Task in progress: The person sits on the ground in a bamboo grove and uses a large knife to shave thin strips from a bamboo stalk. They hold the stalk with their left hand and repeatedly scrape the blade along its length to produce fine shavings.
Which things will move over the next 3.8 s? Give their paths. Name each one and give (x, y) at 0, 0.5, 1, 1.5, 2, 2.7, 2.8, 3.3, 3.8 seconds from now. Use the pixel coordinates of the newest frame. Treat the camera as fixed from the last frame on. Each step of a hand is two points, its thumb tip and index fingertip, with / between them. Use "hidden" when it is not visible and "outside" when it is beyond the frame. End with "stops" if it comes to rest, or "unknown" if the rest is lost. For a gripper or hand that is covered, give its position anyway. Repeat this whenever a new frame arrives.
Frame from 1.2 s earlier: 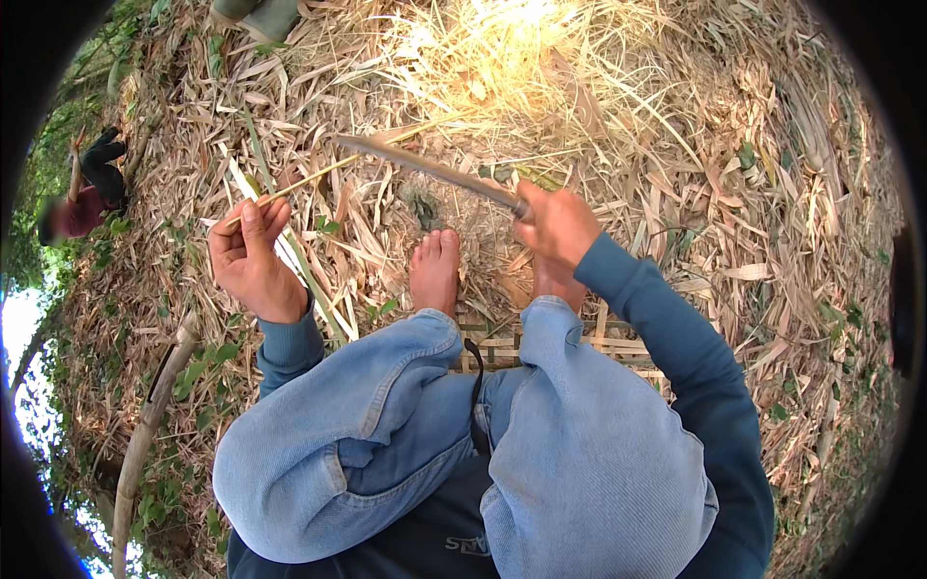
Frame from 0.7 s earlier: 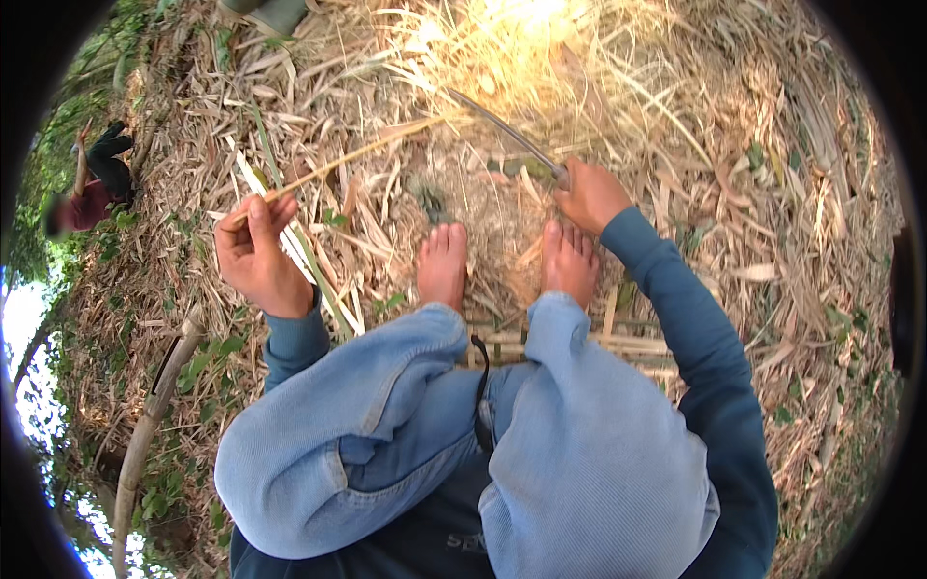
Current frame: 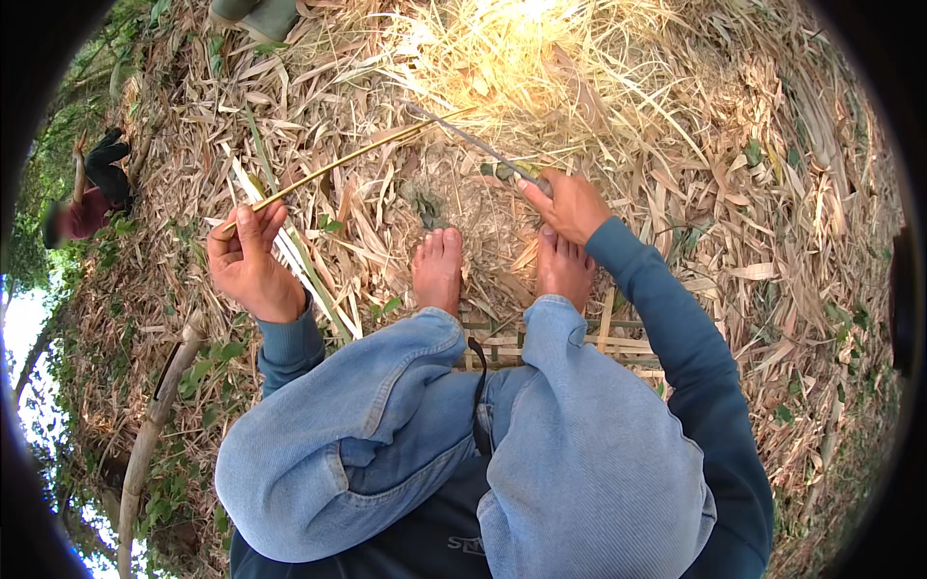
large knife: (485, 148) (464, 157) (515, 135) (473, 162) (468, 159) (489, 153) (482, 137) (491, 147) (674, 111)
thin bamboo strip: (342, 161) (340, 163) (350, 161) (341, 170) (347, 164) (356, 160) (354, 164) (352, 160) (241, 75)
left hand: (239, 213)/(243, 213) (238, 212)/(243, 210) (251, 212)/(252, 199) (247, 222)/(247, 202) (253, 224)/(253, 198) (265, 223)/(274, 203) (268, 225)/(274, 206) (264, 220)/(267, 197) (133, 252)/(127, 225)
right hand: (515, 190)/(542, 201) (528, 184)/(555, 195) (539, 165)/(564, 183) (526, 190)/(554, 208) (519, 203)/(540, 211) (533, 190)/(548, 202) (531, 178)/(548, 191) (536, 189)/(561, 201) (698, 190)/(670, 217)

